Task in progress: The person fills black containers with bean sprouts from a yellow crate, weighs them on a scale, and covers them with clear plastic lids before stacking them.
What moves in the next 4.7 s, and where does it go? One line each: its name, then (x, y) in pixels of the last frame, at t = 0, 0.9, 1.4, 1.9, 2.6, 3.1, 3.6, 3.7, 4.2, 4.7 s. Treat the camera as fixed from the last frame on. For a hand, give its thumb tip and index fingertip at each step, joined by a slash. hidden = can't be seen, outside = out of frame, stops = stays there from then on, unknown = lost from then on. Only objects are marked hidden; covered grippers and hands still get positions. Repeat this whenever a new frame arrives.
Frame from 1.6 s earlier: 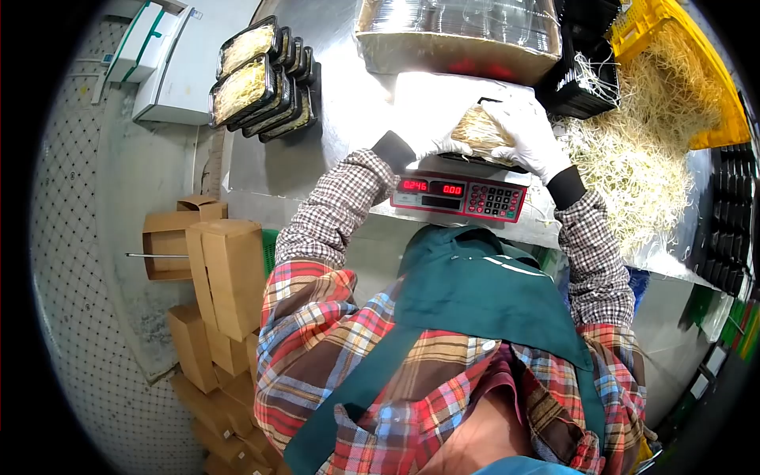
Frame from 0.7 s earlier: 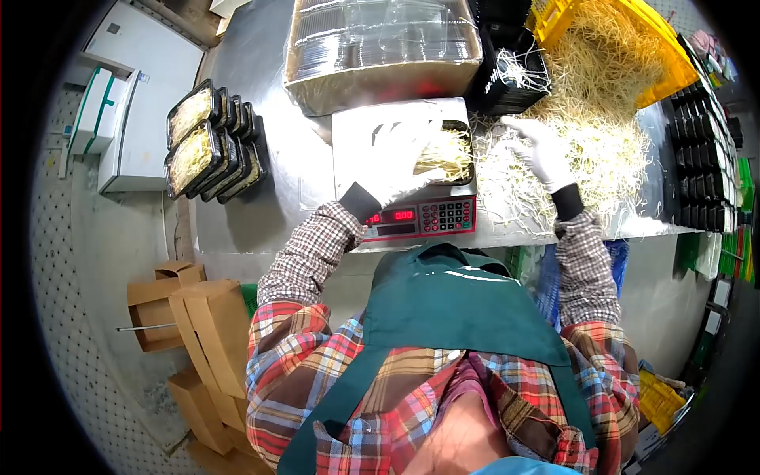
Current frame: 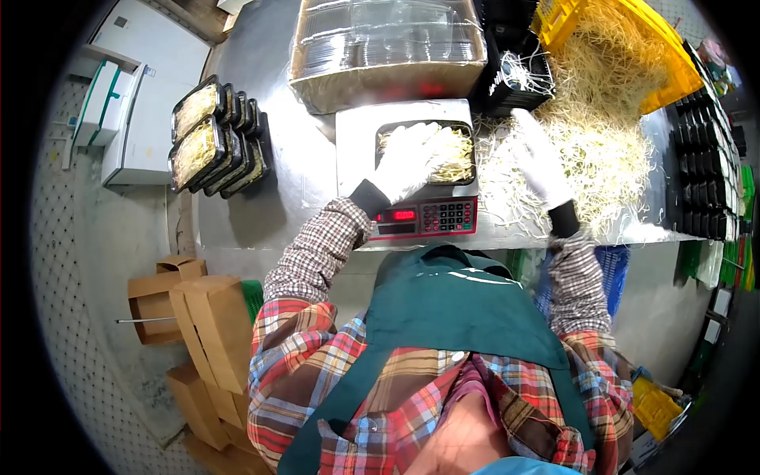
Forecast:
black plastic container: (426, 153) (423, 154) (423, 154) (429, 154) (433, 159) (431, 160) (424, 166) (421, 167) (418, 166) (430, 173)
clear plastic lid: hidden hidden (397, 161) (427, 152) (433, 157) (431, 158) (423, 163) (421, 164) (418, 164) (431, 187)
left hand: (437, 158)/(442, 137) (291, 182)/(289, 187) (379, 172)/(386, 156) (417, 143)/(415, 111) (423, 153)/(413, 128) (422, 157)/(412, 131) (377, 142)/(383, 139) (375, 144)/(380, 140) (380, 154)/(371, 151) (390, 186)/(387, 165)
right hand: (514, 142)/(516, 114) (506, 141)/(517, 108) (443, 149)/(463, 95) (467, 123)/(470, 114) (463, 128)/(456, 125) (459, 179)/(468, 169) (460, 178)/(467, 178) (460, 181)/(468, 181) (453, 185)/(464, 188) (432, 159)/(430, 133)

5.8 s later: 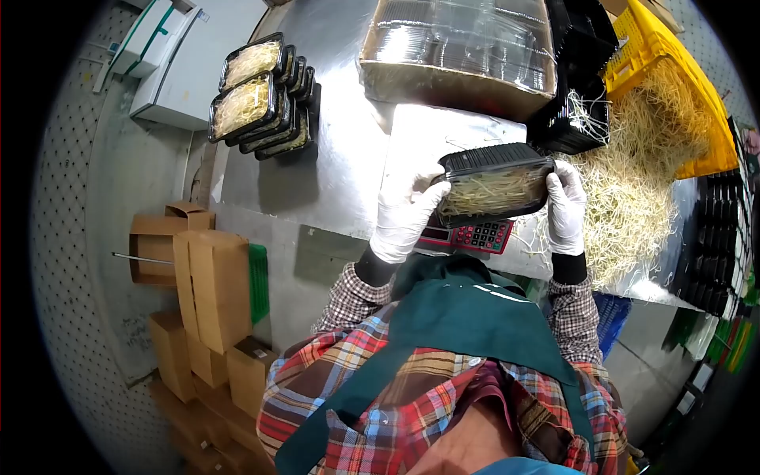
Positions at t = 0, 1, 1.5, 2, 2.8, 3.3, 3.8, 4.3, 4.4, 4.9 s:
black plastic container: (494, 178) (332, 178) (292, 180) stops
clear plastic lid: (494, 192) (332, 175) (291, 178) stops
large clump of bean sprouts: hidden hidden hidden hidden hidden (703, 138) (700, 186) (679, 196) stops
left hand: (448, 189)/(441, 170) (318, 221)/(322, 215) (311, 185)/(319, 193) (517, 186)/(515, 164) (694, 174)/(711, 141) (689, 122)/(693, 115) (646, 181)/(645, 137) (608, 208)/(628, 173) (613, 186)/(628, 149) (611, 218)/(627, 169)
right hand: (548, 173)/(547, 161) (512, 152)/(514, 125) (413, 174)/(411, 148) (617, 261)/(644, 255) (708, 167)/(714, 151) (702, 140)/(701, 129) (687, 185)/(693, 149) (638, 210)/(640, 181) (636, 202)/(645, 163) (643, 227)/(647, 179)

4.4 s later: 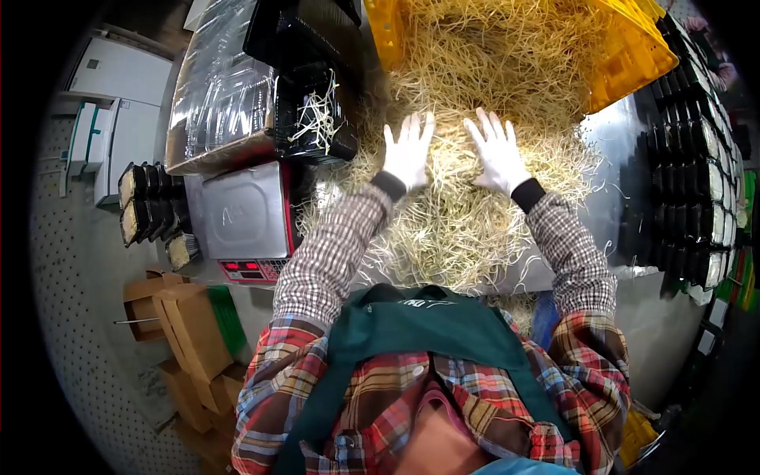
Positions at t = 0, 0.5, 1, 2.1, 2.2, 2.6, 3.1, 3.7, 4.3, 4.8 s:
large clump of bean sprouts: (452, 160) (452, 160) (444, 153) (420, 230) (420, 230) hidden hidden hidden hidden hidden
bunch of bean sprouts: hidden hidden hidden (436, 175) (439, 172) (470, 180) (451, 164) (457, 164) (453, 154) (461, 151)
left hand: (423, 172)/(428, 116) (419, 217)/(423, 145) (411, 171)/(410, 125) (420, 195)/(414, 147) (420, 184)/(416, 148) (433, 190)/(445, 176) (459, 171)/(444, 148) (426, 176)/(436, 156) (434, 183)/(431, 154) (437, 164)/(435, 148)
right hand: (477, 177)/(468, 120) (482, 213)/(461, 146) (476, 168)/(455, 121) (465, 210)/(443, 150) (469, 197)/(448, 144) (509, 172)/(497, 161) (466, 160)/(458, 135) (492, 163)/(479, 133) (474, 152)/(463, 129) (487, 150)/(481, 142)

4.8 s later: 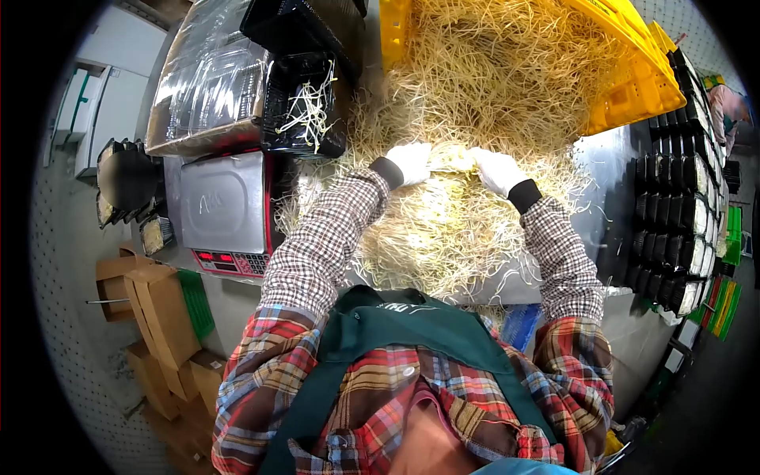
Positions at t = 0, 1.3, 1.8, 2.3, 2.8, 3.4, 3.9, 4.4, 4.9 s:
black plastic container: (303, 106) (303, 106) (303, 106) (303, 106) (315, 99) (424, 207) (231, 205) (236, 211) (238, 209)
bunch of bean sprouts: (452, 160) (400, 181) (410, 156) (410, 154) (499, 143) (439, 203) (214, 208) (214, 218) (219, 219)
left hand: (427, 171)/(427, 154) (419, 261)/(424, 235) (285, 74)/(281, 61) (269, 53)/(264, 48) (233, 115)/(233, 84) (371, 220)/(380, 185) (211, 239)/(188, 199) (217, 232)/(192, 195) (218, 226)/(205, 195)
right hand: (479, 163)/(474, 154) (412, 203)/(418, 139) (425, 184)/(432, 124) (431, 178)/(434, 124) (502, 176)/(490, 144) (392, 212)/(389, 194) (205, 216)/(194, 204) (210, 228)/(195, 204) (230, 224)/(214, 190)

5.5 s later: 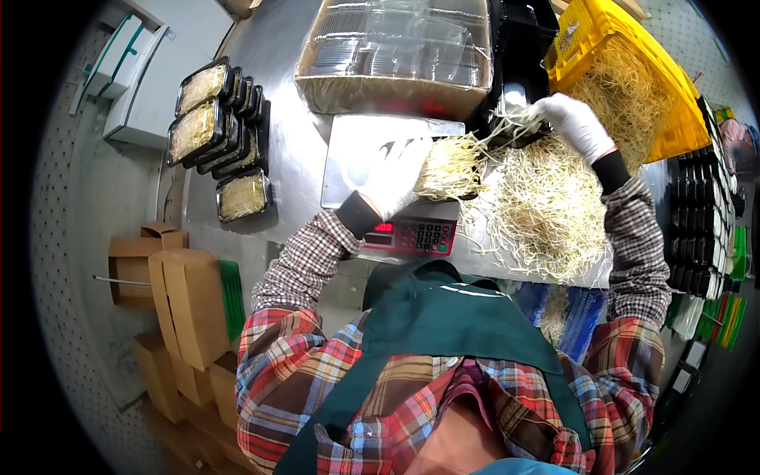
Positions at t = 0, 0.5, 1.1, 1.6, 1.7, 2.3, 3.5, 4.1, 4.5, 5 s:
left hand: (419, 184)/(429, 141) (401, 149)/(395, 130) (431, 169)/(430, 139) (425, 170)/(426, 141) (423, 170)/(425, 145) (453, 192)/(452, 145) (447, 182)/(449, 147) (440, 191)/(446, 142) (393, 191)/(391, 132) (417, 175)/(409, 138)
right hand: (544, 117)/(536, 111) (457, 178)/(451, 124) (562, 125)/(560, 108) (494, 165)/(481, 153) (536, 167)/(524, 153) (502, 177)/(501, 169) (524, 161)/(524, 149) (524, 187)/(524, 176) (472, 189)/(476, 131) (454, 173)/(462, 132)

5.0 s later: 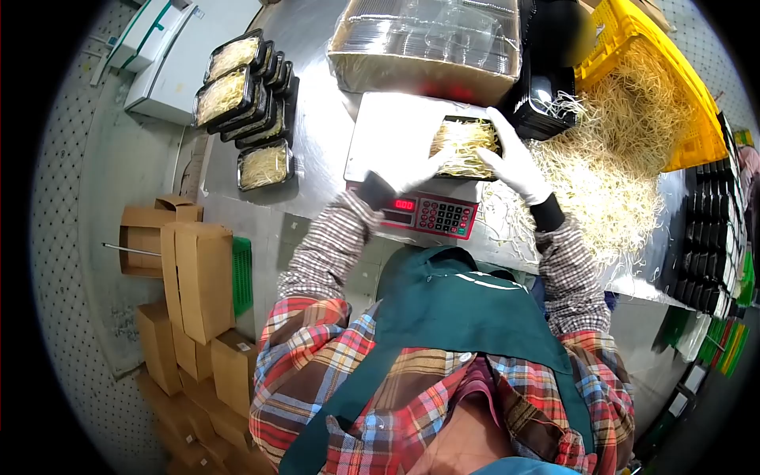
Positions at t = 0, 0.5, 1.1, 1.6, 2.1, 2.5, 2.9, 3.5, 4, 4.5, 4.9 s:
clear plastic lid: hidden hidden (428, 24) (446, 161) (364, 162) (311, 178) (336, 162) (316, 153) (322, 163) (455, 149) (450, 138)
clear plastic lid: hidden hidden hidden hidden (423, 107) (390, 88) (470, 45) hidden hidden hidden hidden
left hand: (443, 153)/(437, 116) (460, 149)/(460, 117) (433, 16)/(434, 17) (420, 204)/(422, 189) (325, 190)/(323, 182) (290, 208)/(284, 192) (316, 179)/(285, 157) (292, 167)/(293, 155) (290, 184)/(292, 165) (419, 156)/(422, 141) (402, 115)/(407, 108)
right hand: (480, 152)/(490, 113) (471, 144)/(469, 123) (557, 159)/(562, 142) (524, 124)/(500, 114) (452, 97)/(472, 97) (436, 85)/(440, 85) (497, 39)/(493, 46) (411, 141)/(400, 129) (426, 161)/(419, 155) (502, 158)/(510, 125) (506, 115)/(499, 111)

